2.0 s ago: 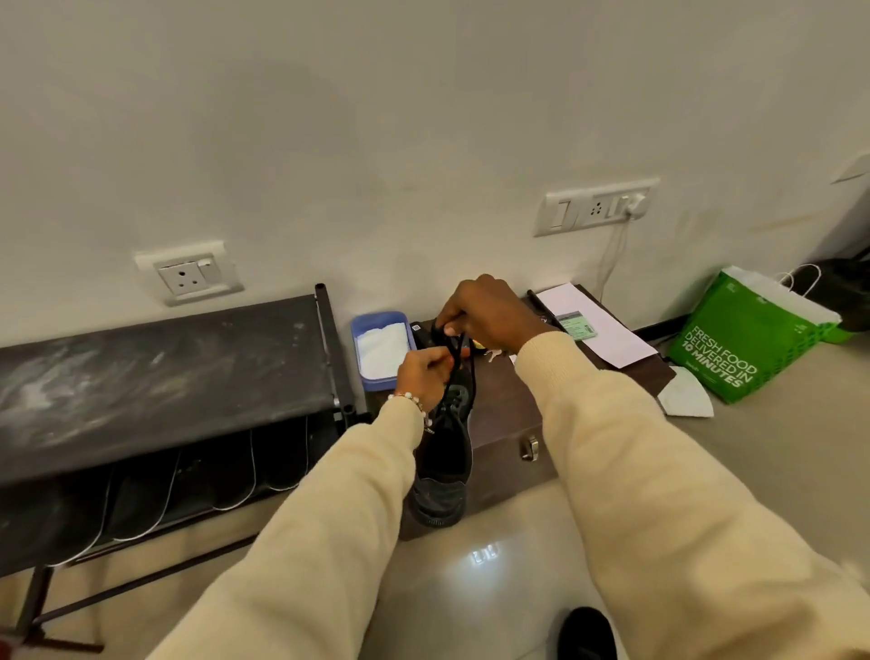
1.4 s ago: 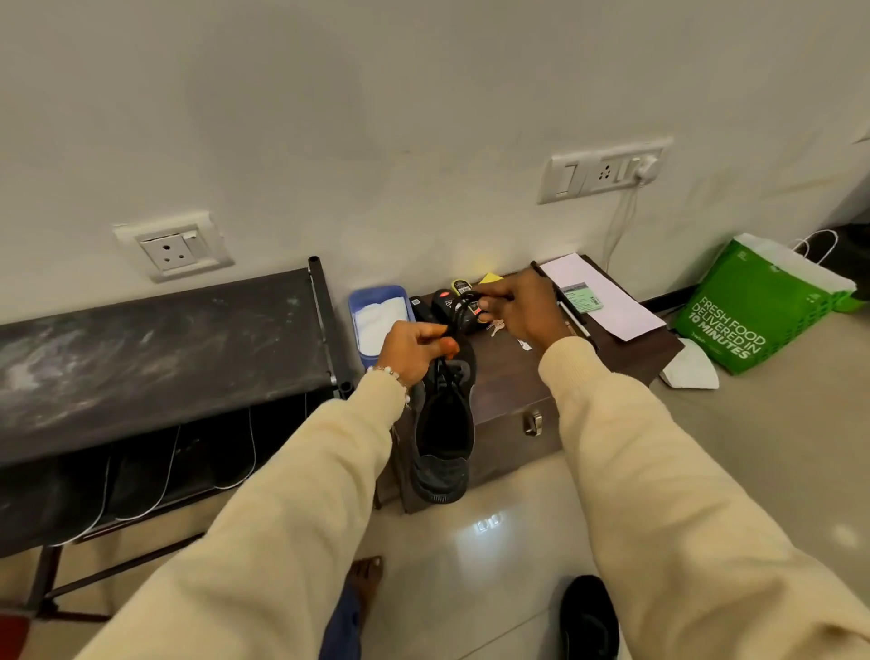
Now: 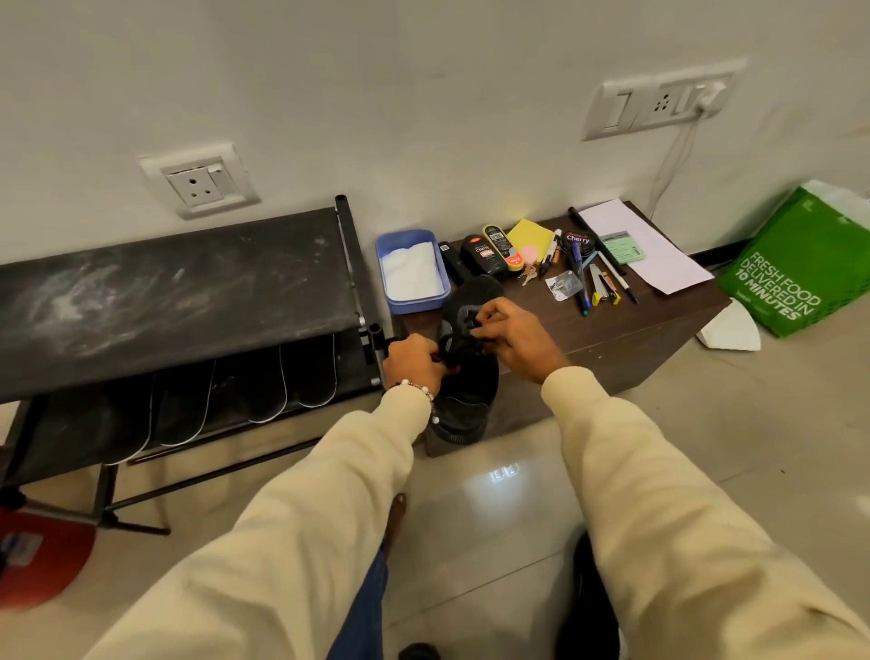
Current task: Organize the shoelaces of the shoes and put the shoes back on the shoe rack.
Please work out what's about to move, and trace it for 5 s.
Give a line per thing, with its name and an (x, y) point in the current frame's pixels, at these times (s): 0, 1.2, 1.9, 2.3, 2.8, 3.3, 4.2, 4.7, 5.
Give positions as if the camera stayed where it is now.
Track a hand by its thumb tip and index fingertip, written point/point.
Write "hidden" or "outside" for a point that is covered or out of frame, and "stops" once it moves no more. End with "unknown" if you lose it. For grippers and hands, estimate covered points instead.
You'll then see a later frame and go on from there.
black sneaker: (466, 362) (464, 358) (464, 359) (468, 356) (486, 402) (561, 552) (547, 561) hidden hidden
left hand: (454, 364)/(445, 363) (449, 360)/(447, 353) (450, 361)/(448, 355) (450, 356)/(439, 350) (470, 423)/(459, 400) (532, 580)/(530, 554) (515, 564)/(521, 555) (361, 470)/(379, 461) (135, 520)/(160, 498)
right hand: (489, 347)/(476, 333) (471, 362)/(475, 362) (475, 353)/(492, 330) (463, 359)/(494, 339) (499, 431)/(504, 430) (565, 595)/(569, 594) (541, 564)/(545, 556) (414, 502)/(400, 497) (251, 501)/(232, 510)

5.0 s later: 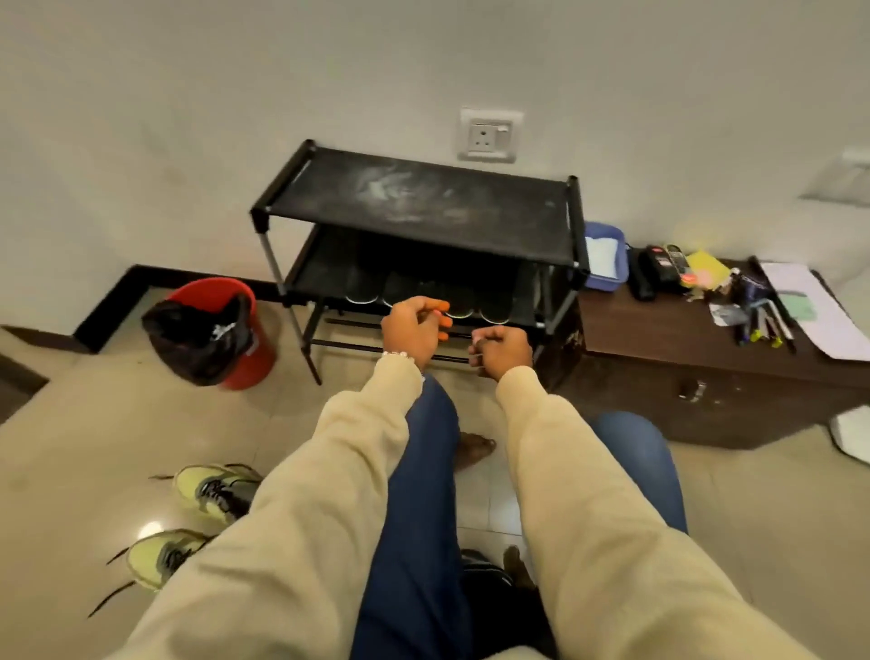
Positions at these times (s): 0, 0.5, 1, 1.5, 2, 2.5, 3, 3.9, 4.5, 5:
yellow and grey sneaker: (222, 491) (222, 491) (222, 491) (223, 493) (217, 452) (248, 305) (502, 203) (632, 324) stops
left hand: (431, 314)/(444, 309) (230, 417)/(247, 404) (211, 510)/(218, 500) (239, 515)/(232, 523) (220, 472)/(213, 474) (237, 324)/(218, 308) (477, 215)/(467, 196) (612, 322)/(612, 316) (631, 290)/(638, 290) (641, 288)/(644, 290)
right hand: (480, 342)/(470, 341) (315, 352)/(306, 354) (246, 439)/(247, 440) (254, 502)/(243, 501) (229, 448)/(229, 452) (270, 313)/(271, 314) (512, 212)/(542, 208) (641, 329)/(650, 338) (662, 311)/(660, 304) (655, 310)/(650, 308)

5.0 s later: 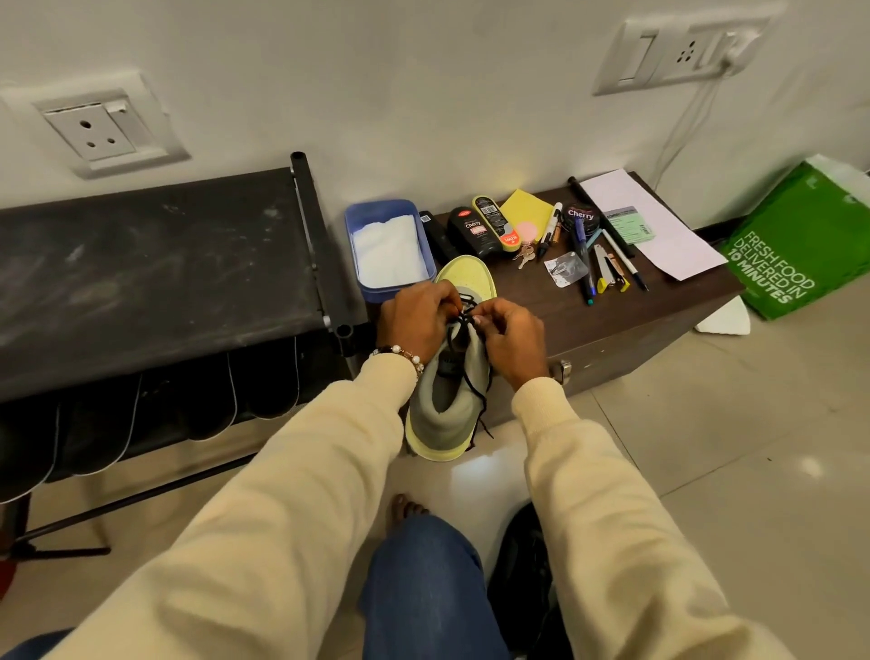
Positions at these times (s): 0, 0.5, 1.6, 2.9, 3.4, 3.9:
left hand: (449, 297)/(455, 296) (445, 312)/(451, 305) (442, 310)/(449, 301) (442, 312)/(427, 335) (424, 307)/(433, 309) (427, 305)/(435, 305)
right hand: (478, 320)/(472, 318) (480, 327)/(473, 323) (492, 322)/(482, 322) (504, 324)/(494, 333) (491, 336)/(488, 352) (486, 329)/(488, 347)

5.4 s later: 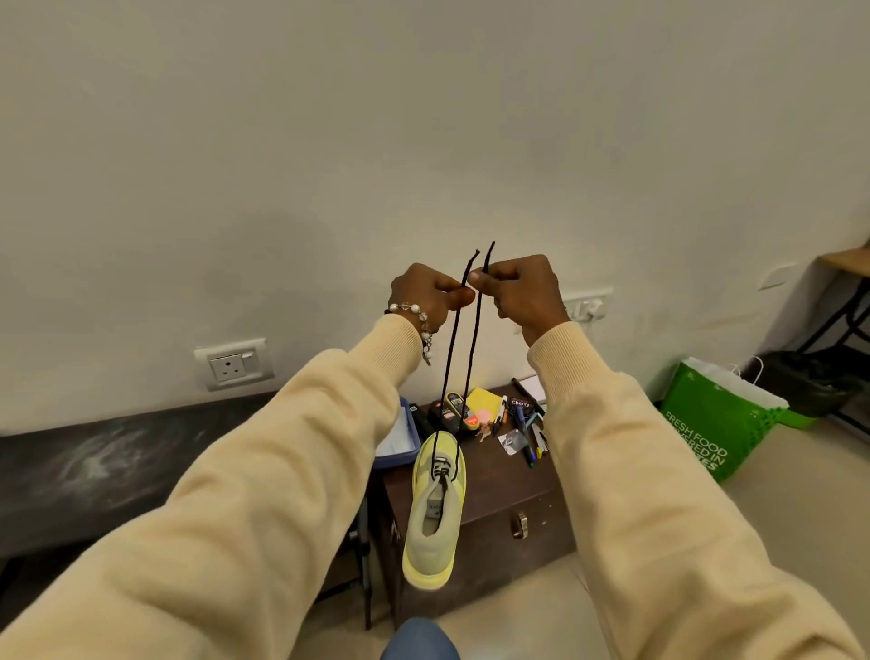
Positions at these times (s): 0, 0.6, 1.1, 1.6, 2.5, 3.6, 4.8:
left hand: (472, 289)/(464, 289) (476, 299)/(482, 299) (457, 314)/(459, 302) (432, 305)/(443, 299) (452, 406)/(453, 401) (416, 451)/(421, 447) (434, 484)/(431, 484)
right hand: (471, 274)/(472, 276) (469, 263)/(474, 264) (494, 337)/(494, 328) (427, 363)/(420, 358) (483, 369)/(475, 360) (442, 434)/(435, 426) (446, 491)/(445, 483)

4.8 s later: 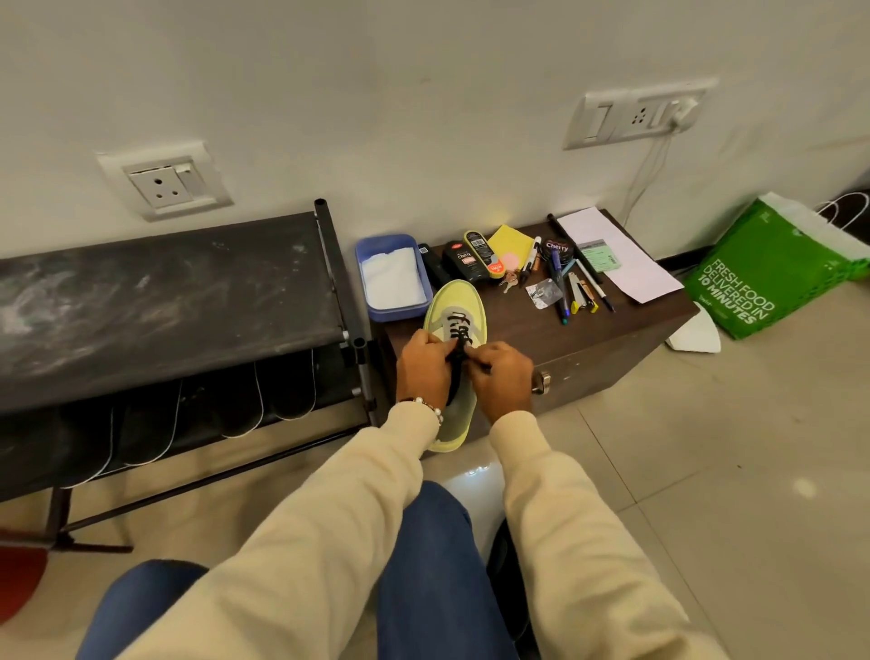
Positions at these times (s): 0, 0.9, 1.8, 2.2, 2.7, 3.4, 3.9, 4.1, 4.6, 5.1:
yellow and grey sneaker: (455, 362) (451, 362) (451, 362) (450, 362) (451, 352) outside outside outside outside outside
left hand: (451, 348)/(448, 346) (442, 361)/(435, 347) (442, 365)/(425, 344) (451, 370)/(424, 354) (434, 371)/(421, 369) outside outside outside outside outside
right hand: (467, 357)/(466, 347) (460, 356)/(463, 361) (456, 360)/(488, 344) (446, 376)/(472, 367) (470, 367)/(486, 361) outside outside outside outside outside

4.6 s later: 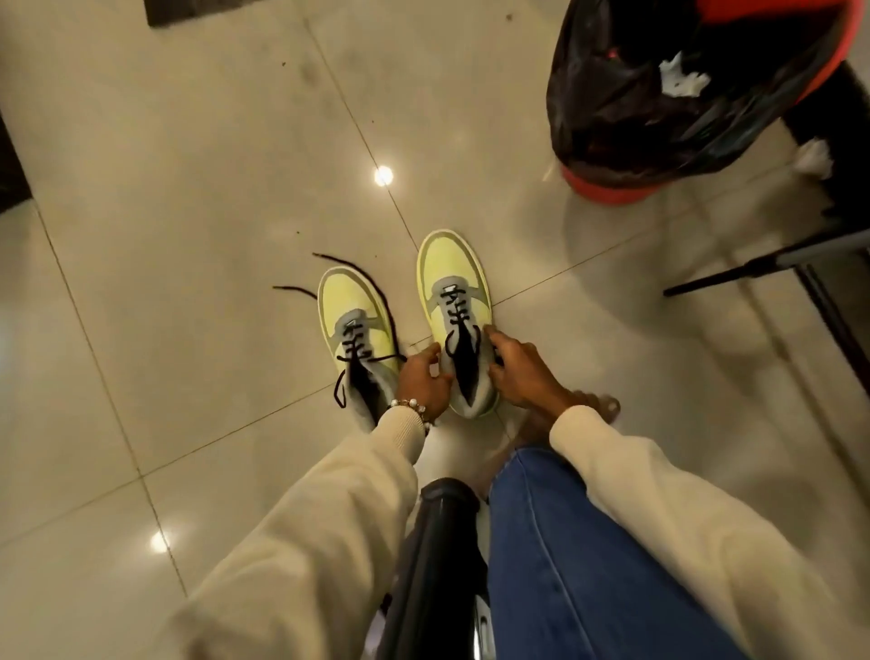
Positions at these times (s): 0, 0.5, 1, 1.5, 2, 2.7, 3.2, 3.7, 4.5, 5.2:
yellow and grey sneaker: (458, 321) (448, 339) (448, 339) (448, 339) (448, 339) hidden hidden hidden hidden hidden
yellow and grey sneaker: (359, 344) (353, 357) (349, 352) (283, 184) hidden hidden hidden hidden outside outside
left hand: (446, 377)/(440, 347) (350, 380)/(348, 411) (354, 410)/(341, 415) (308, 296)/(297, 334) unknown
right hand: (486, 364)/(483, 330) (403, 393)/(398, 365) (400, 422)/(384, 371) (373, 281)/(462, 197) unknown

